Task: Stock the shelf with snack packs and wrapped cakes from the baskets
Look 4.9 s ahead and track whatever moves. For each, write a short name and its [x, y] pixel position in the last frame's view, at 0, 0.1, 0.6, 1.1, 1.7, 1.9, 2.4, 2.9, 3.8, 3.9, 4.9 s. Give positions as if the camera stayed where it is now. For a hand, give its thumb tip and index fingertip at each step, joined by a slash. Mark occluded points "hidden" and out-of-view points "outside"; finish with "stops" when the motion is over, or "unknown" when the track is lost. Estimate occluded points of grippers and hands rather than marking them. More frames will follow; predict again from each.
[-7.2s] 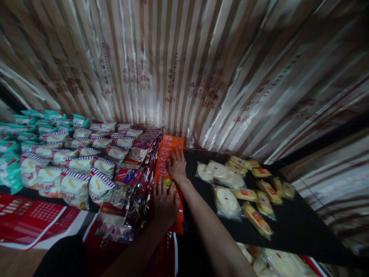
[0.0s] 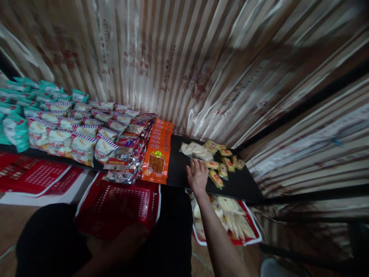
wrapped round white cake: [198, 165] [197, 164] [194, 167] [195, 167] [217, 205] [218, 206] [215, 223] [231, 275] [193, 240] [192, 236] [225, 224]
left hand: [142, 237]/[148, 241] [144, 239]/[149, 243] [166, 251]/[172, 245] [181, 246]/[181, 242] [213, 262]/[211, 255] [208, 273]/[206, 268] outside outside/[199, 253] [198, 256]/[186, 243] [197, 250]/[183, 237] [225, 234]/[216, 232]
right hand: [188, 167]/[191, 161] [191, 168]/[197, 162] [192, 172]/[192, 167] [203, 172]/[199, 165] [240, 211]/[230, 201] [244, 215]/[232, 203] [241, 234]/[229, 220] outside/[236, 257] [213, 246]/[203, 230] [212, 242]/[203, 228] [240, 232]/[228, 208]

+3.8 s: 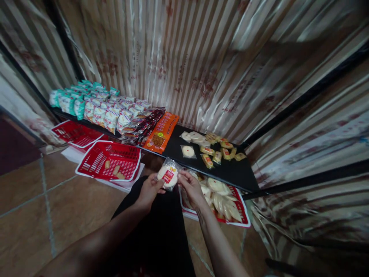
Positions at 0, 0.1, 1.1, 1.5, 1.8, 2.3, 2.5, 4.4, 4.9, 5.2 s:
wrapped round white cake: [168, 176] [168, 174] [196, 178] [193, 166] [190, 144] [183, 125] stops
wrapped round white cake: [195, 136] [195, 136] [195, 136] [195, 136] [195, 136] hidden hidden [198, 126] [182, 134] [172, 137]
left hand: [166, 179]/[162, 177] [167, 177]/[162, 175] [193, 180]/[188, 181] [186, 167]/[185, 165] [181, 150]/[182, 143] [183, 129]/[183, 128] [183, 127]/[183, 126] [203, 146]/[210, 146] [181, 132]/[179, 133] [171, 136]/[170, 136]
right hand: [177, 176]/[176, 173] [177, 174]/[177, 172] [204, 179]/[206, 173] [199, 168]/[199, 166] [194, 143]/[196, 144] [187, 126]/[188, 126] [186, 126]/[187, 125] [205, 124]/[204, 127] [192, 129]/[187, 133] [183, 137]/[182, 134]

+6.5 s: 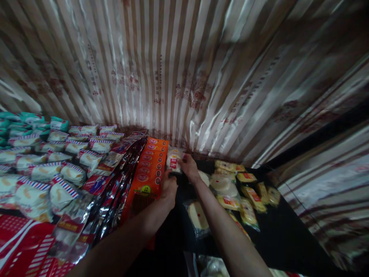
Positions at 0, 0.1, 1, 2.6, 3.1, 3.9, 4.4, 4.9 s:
wrapped round white cake: [202, 179] [202, 179] [201, 179] [181, 181] [175, 169] stops
left hand: [174, 178]/[173, 169] [175, 177]/[173, 167] [183, 188]/[185, 181] [171, 198]/[170, 190] [174, 185]/[174, 175] [158, 208]/[164, 195] [147, 209]/[147, 193] [147, 208]/[146, 192]
right hand: [179, 159]/[181, 156] [179, 158]/[181, 155] [193, 183]/[192, 175] [187, 184]/[188, 177] [182, 172]/[184, 166] [174, 185]/[173, 179] [166, 187]/[166, 179] [164, 185]/[163, 178]

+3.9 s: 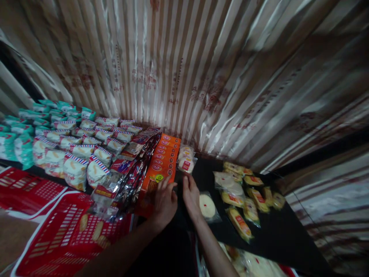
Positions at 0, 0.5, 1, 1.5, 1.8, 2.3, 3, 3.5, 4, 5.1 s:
wrapped round white cake: [206, 206] [206, 206] [206, 206] [206, 206] [206, 206] [204, 206] [199, 217] [197, 220] [192, 197] [186, 173]
left hand: [172, 193]/[177, 184] [162, 194]/[162, 181] [161, 193]/[160, 180] [161, 194]/[160, 180] [162, 194]/[160, 181] [163, 195]/[162, 181] [192, 222]/[190, 213] [190, 220]/[186, 212] [187, 212]/[186, 212] [188, 195]/[191, 182]
right hand: [187, 177]/[184, 172] [179, 177]/[178, 172] [177, 176]/[175, 171] [178, 176]/[177, 172] [178, 176]/[175, 172] [200, 212]/[204, 203] [211, 231]/[206, 227] [221, 219]/[201, 221] [201, 205]/[202, 201] [194, 172]/[195, 167]

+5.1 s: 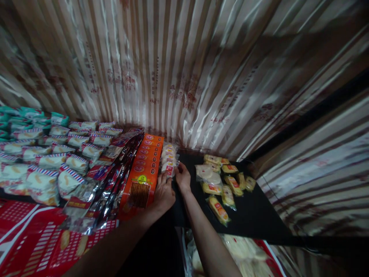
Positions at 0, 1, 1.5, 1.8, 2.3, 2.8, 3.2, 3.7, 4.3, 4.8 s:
wrapped round white cake: [204, 172] [201, 177] [176, 204] [173, 193] [166, 182] stops
wrapped round white cake: [213, 178] [213, 178] [213, 178] [213, 178] [213, 178] [213, 178] [210, 177] [209, 178] [208, 198] [182, 211]
left hand: [170, 190]/[173, 177] [182, 210]/[183, 193] [171, 206]/[172, 202] [165, 204]/[163, 193] [166, 200]/[169, 188] [167, 200]/[170, 189] [168, 200]/[171, 189] [168, 203]/[173, 194] [179, 208]/[179, 193] [171, 213]/[174, 210]
right hand: [176, 167]/[176, 162] [208, 177]/[205, 176] [185, 204]/[188, 199] [180, 193]/[181, 194] [175, 177]/[175, 178] [175, 176]/[175, 175] [202, 183]/[204, 176] [208, 183]/[209, 181] [217, 190]/[212, 189] [189, 210]/[190, 200]

